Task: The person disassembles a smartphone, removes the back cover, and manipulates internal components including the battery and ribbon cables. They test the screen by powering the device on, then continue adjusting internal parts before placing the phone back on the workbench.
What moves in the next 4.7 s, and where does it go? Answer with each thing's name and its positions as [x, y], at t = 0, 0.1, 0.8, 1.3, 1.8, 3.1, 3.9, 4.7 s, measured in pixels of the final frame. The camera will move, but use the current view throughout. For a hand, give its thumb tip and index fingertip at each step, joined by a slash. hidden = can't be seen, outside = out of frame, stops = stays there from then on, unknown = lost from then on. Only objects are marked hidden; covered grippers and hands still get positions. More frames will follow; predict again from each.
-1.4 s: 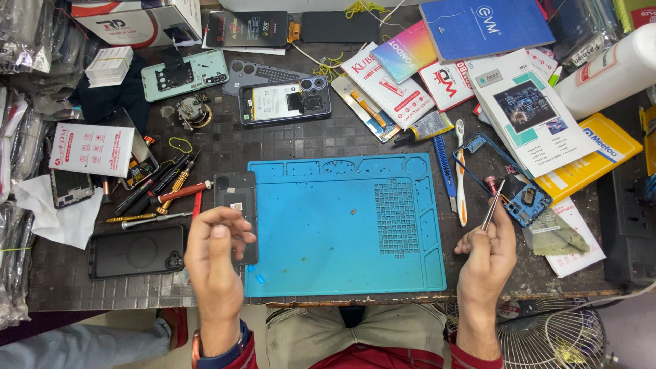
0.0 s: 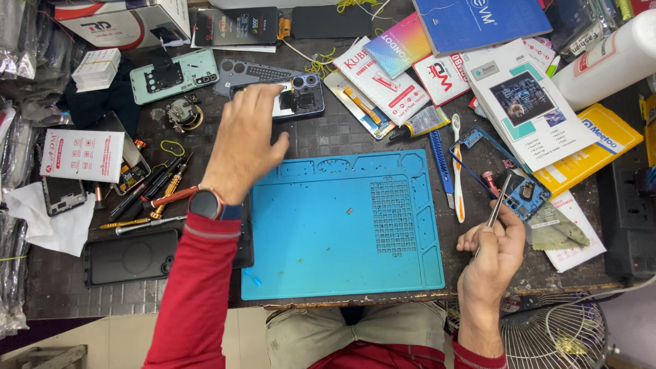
opened smartphone body with white battery: [279, 100] [279, 100] [279, 97] [288, 97] [355, 226] [351, 243] stops
dark blue phone back housing with camera rings: [284, 98] [284, 98] [285, 95] [297, 93] [360, 226] [357, 242] [357, 243] [274, 116]
left hand: [284, 136]/[278, 90] [275, 127]/[273, 71] [274, 132]/[273, 74] [282, 134]/[277, 72] [330, 247]/[344, 213] [330, 268]/[339, 227] [333, 270]/[344, 218] [266, 149]/[258, 93]

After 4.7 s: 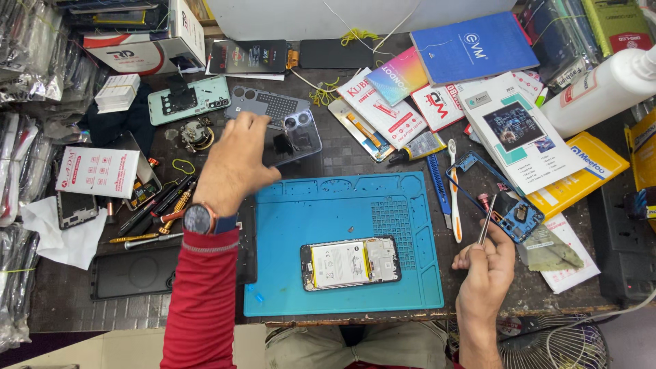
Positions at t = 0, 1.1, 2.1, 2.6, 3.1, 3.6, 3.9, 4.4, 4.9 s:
dark blue phone back housing with camera rings: [281, 140] [281, 107] [273, 110] stops
metal tweezers: [486, 221] [486, 223] [485, 223] [503, 234] [446, 262] [417, 269] stops
left hand: [273, 171]/[267, 120] [272, 135]/[274, 82] [350, 294]/[349, 237] [349, 292]/[356, 244] [348, 295]/[350, 237] stops
right hand: [475, 245]/[483, 224] [477, 246]/[484, 223] [476, 248]/[486, 220] [480, 244]/[491, 232] [418, 256]/[429, 252] [392, 262]/[406, 257] [391, 262]/[404, 257] [392, 265]/[404, 266] [396, 265]/[408, 270]

